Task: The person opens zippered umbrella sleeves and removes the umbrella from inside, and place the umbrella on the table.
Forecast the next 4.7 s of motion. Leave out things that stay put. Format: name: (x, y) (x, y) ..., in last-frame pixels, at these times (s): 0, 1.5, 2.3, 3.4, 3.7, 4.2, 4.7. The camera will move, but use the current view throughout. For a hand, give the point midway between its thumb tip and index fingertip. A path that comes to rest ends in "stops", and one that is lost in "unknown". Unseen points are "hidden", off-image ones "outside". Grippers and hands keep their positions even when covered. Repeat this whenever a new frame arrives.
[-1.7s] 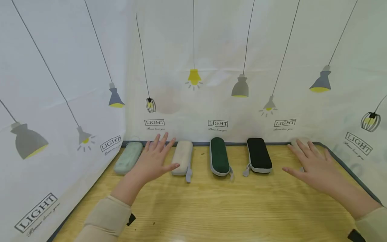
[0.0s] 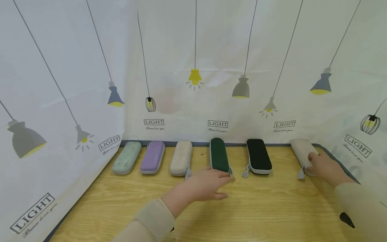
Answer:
cream zippered umbrella case: (305, 155) (302, 176) (278, 192) (231, 195) (228, 195) stops
left hand: (230, 184) (245, 194) (241, 193) (219, 190) stops
right hand: (303, 163) (311, 176) (286, 188) (234, 191) (238, 191) (242, 190) (243, 191)

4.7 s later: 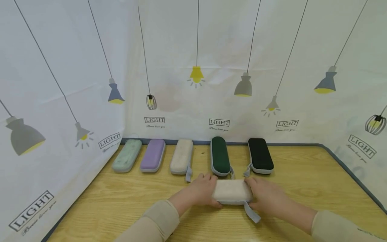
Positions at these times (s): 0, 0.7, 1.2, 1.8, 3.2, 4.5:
cream zippered umbrella case: (230, 192) (228, 190) (228, 190) (230, 197) (224, 200) (222, 203)
left hand: (218, 190) (218, 190) (217, 190) (217, 192) (228, 200) (223, 201)
right hand: (244, 191) (250, 198) (250, 199) (253, 190) (248, 204) (241, 204)

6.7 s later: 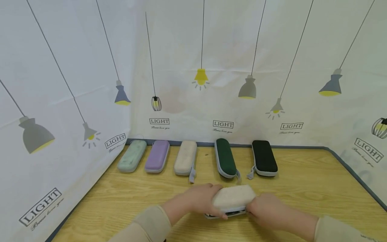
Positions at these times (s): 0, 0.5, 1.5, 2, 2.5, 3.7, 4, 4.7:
cream zippered umbrella case: (231, 201) (234, 201) (235, 217) (236, 213) (236, 213) (244, 215) (244, 212) (239, 202)
left hand: (222, 194) (220, 198) (222, 199) (223, 198) (223, 198) (229, 197) (229, 197) (229, 183)
right hand: (249, 210) (257, 211) (261, 191) (259, 210) (259, 208) (239, 188) (240, 190) (235, 214)

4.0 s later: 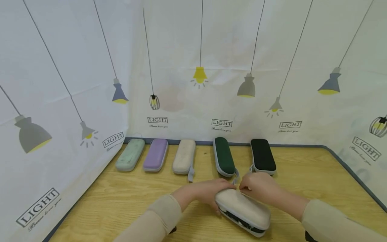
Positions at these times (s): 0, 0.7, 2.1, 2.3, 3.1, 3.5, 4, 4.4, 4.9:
cream zippered umbrella case: (243, 211) (238, 201) (241, 202) (240, 203) (240, 205) (241, 208) (249, 209) (260, 208) (268, 206)
folded cream and black umbrella: hidden (233, 205) (235, 205) (237, 202) (256, 183) (272, 173) (286, 192) (295, 197) (297, 193)
left hand: (227, 196) (227, 182) (227, 179) (227, 175) (221, 174) (220, 188) (228, 186) (237, 186) (243, 184)
right hand: (239, 188) (234, 213) (237, 202) (240, 201) (261, 184) (273, 175) (285, 194) (294, 197) (285, 192)

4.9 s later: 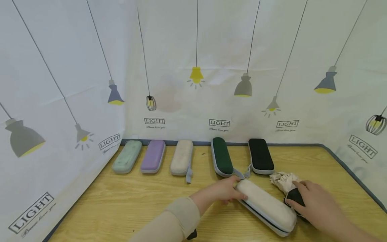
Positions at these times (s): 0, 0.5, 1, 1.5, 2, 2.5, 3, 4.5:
cream zippered umbrella case: (266, 206) (268, 204) (272, 204) (280, 205) (295, 201) (306, 191) (300, 174) (288, 157)
folded cream and black umbrella: (294, 192) (303, 194) (303, 194) (306, 190) (323, 191) (334, 182) (325, 166) (322, 154)
left hand: (242, 184) (245, 182) (247, 180) (254, 181) (268, 181) (266, 184) (248, 182) (221, 177)
right hand: (283, 191) (269, 199) (278, 207) (286, 210) (300, 210) (313, 200) (303, 181) (283, 154)

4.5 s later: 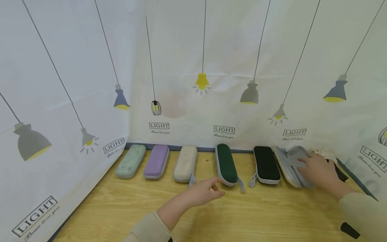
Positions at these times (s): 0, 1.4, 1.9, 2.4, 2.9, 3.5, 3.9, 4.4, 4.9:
black zippered umbrella case: (267, 164) (265, 167) (266, 179) (272, 194) (256, 206) (236, 204) (233, 204) (233, 207) (234, 207)
left hand: (225, 186) (233, 186) (232, 188) (233, 189) (236, 193) (240, 203) (235, 200) (236, 204) (236, 205)
right hand: (290, 162) (257, 178) (265, 195) (279, 211) (265, 222) (241, 220) (237, 216) (257, 224) (257, 225)

